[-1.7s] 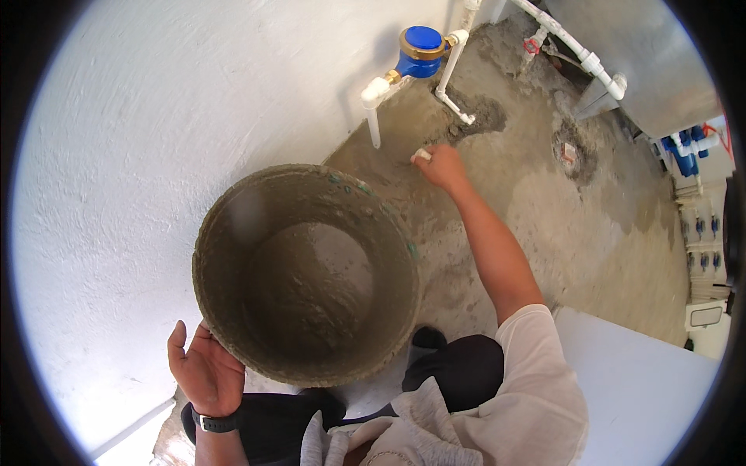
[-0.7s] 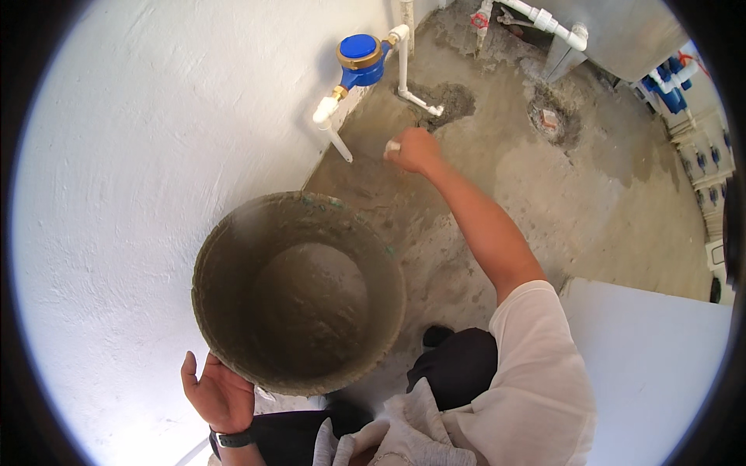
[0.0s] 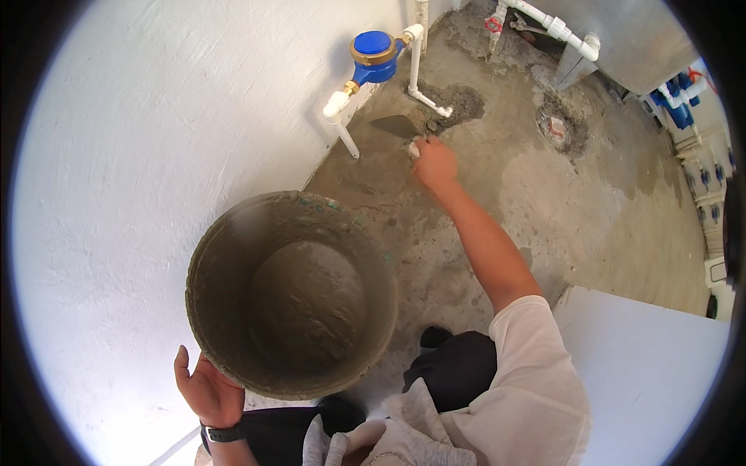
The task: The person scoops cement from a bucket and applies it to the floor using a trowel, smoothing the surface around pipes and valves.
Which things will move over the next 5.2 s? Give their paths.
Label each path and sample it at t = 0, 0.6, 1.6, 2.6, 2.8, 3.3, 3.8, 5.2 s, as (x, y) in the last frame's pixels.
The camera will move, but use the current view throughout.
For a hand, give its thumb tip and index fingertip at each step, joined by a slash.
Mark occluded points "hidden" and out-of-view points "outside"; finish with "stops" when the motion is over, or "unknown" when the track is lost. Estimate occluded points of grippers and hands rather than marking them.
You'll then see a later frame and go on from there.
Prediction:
round cement bucket: (293, 296) (281, 322) (283, 320) (288, 312) (287, 311) (287, 312) (289, 312) (291, 304)
trowel with pale wooden handle: (407, 135) (359, 193) (348, 217) (395, 214) (411, 183) (432, 167) (418, 195) (402, 163)
left hand: (181, 346)/(216, 330) (175, 370)/(217, 350) (172, 365)/(217, 345) (167, 358)/(220, 344) (165, 356)/(219, 345) (167, 359)/(219, 345) (165, 359)/(219, 348) (163, 349)/(216, 334)
right hand: (417, 160)/(418, 146) (361, 203)/(369, 206) (347, 215)/(356, 211) (407, 211)/(415, 208) (431, 181)/(440, 180) (445, 171)/(453, 173) (436, 190)/(445, 193) (403, 167)/(410, 175)

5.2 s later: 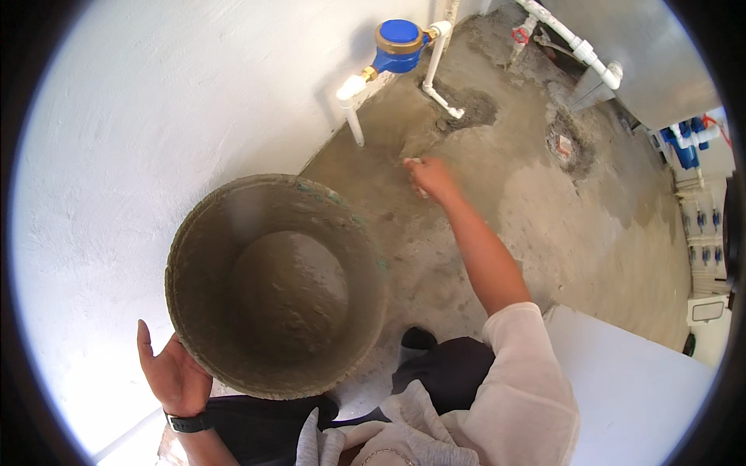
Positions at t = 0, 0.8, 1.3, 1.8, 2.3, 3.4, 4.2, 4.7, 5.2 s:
trowel with pale wooden handle: (406, 157) (403, 172) (337, 181) (319, 167) (341, 201) (357, 207) (371, 181) (374, 179) (363, 196)
right hand: (406, 161)/(412, 171) (413, 185)/(428, 177) (332, 176)/(341, 185) (317, 153)/(320, 165) (330, 201)/(342, 205) (351, 205)/(359, 208) (362, 185)/(368, 196) (366, 178)/(370, 188) (355, 197)/(363, 206)

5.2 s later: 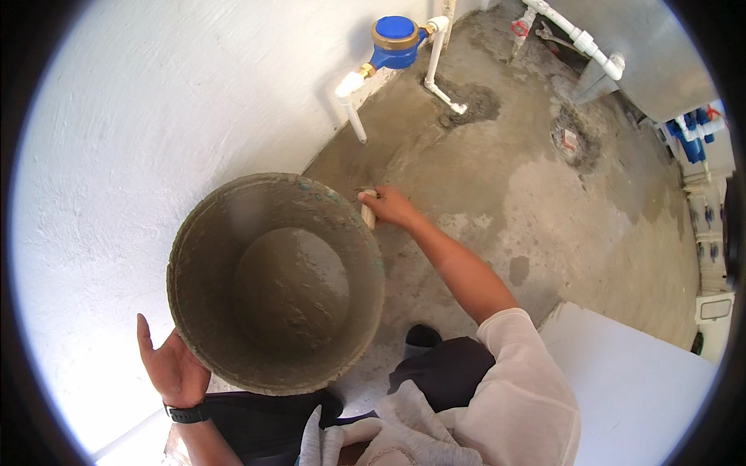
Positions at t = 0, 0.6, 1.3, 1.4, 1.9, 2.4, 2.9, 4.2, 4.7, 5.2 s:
trowel with pale wooden handle: (367, 193) (366, 212) (400, 221) (395, 221) (398, 229) (412, 223) (385, 212) (435, 183) (429, 181) (439, 154)
right hand: (358, 195)/(368, 203) (361, 215)/(369, 219) (399, 228)/(411, 228) (394, 232)/(405, 232) (402, 239)/(409, 240) (428, 225)/(426, 214) (391, 216)/(399, 213) (453, 204)/(457, 191) (440, 190)/(449, 180) (447, 159)/(462, 154)

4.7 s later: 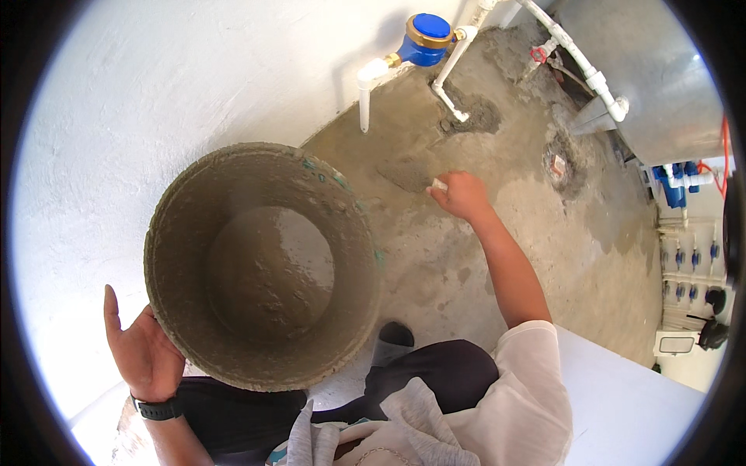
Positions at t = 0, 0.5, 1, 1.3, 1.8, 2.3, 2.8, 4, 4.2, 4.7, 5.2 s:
trowel with pale wooden handle: (422, 181) (436, 156) (434, 160) (407, 159) (433, 156) (442, 151) (403, 180) (397, 168) (419, 157) (390, 139) (422, 140)
right hand: (432, 191)/(441, 183) (444, 162)/(458, 160) (442, 160)/(455, 164) (416, 162)/(432, 168) (445, 159)/(458, 164) (451, 151)/(460, 162) (414, 191)/(424, 182) (406, 173)/(410, 160) (430, 159)/(437, 150) (396, 149)/(405, 144) (425, 150)/(438, 149)

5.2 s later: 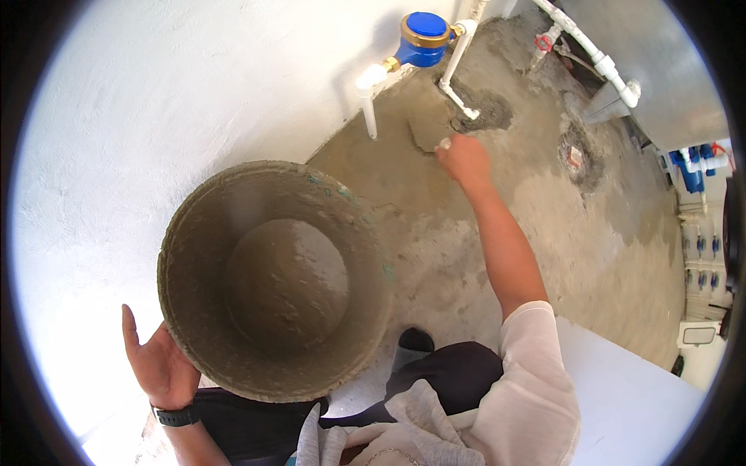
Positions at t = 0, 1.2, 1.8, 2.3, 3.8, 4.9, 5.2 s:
trowel with pale wooden handle: (432, 142) (442, 142) (420, 170) (359, 156) (379, 192) (432, 199) (430, 184)
right hand: (436, 152)/(450, 149) (451, 151)/(461, 145) (430, 178)/(442, 176) (356, 174)/(363, 174) (390, 208)/(397, 206) (440, 207)/(446, 197) (443, 191)/(448, 182)

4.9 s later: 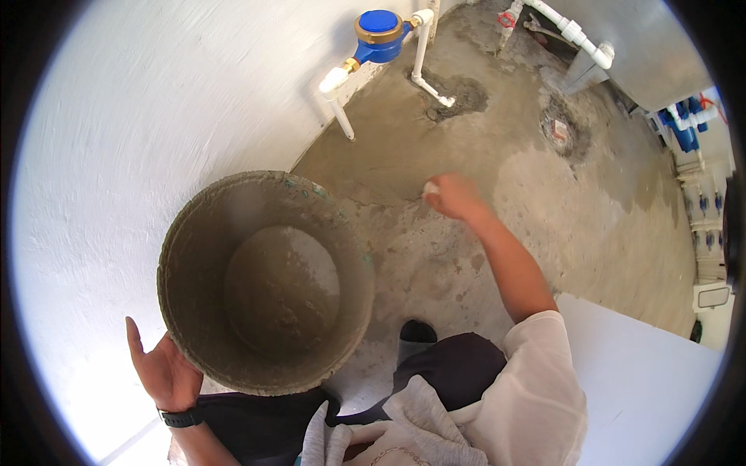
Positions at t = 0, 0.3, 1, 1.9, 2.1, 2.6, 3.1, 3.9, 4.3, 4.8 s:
round cement bucket: (267, 283) (269, 282) (268, 283) (269, 279) (268, 281) (269, 281) (268, 291) (283, 274) (282, 268) (278, 262)
trowel with pale wooden handle: (416, 190) (413, 176) (411, 147) (377, 132) (420, 127) (288, 215) (274, 313) (325, 254) (456, 120) (436, 88)
left hand: (129, 317)/(185, 303) (129, 318)/(186, 305) (129, 317)/(185, 302) (129, 318)/(187, 309) (129, 315)/(190, 304) (139, 309)/(206, 298) (145, 316)/(205, 303) (141, 309)/(210, 294) (136, 304)/(204, 295) (133, 307)/(191, 293)
right hand: (425, 196)/(430, 186) (425, 181)/(430, 171) (421, 149)/(429, 144) (385, 129)/(396, 123) (428, 122)/(441, 121) (359, 225)/(342, 201) (298, 315)/(300, 310) (358, 251)/(370, 234) (480, 116)/(493, 128) (445, 107)/(450, 97)

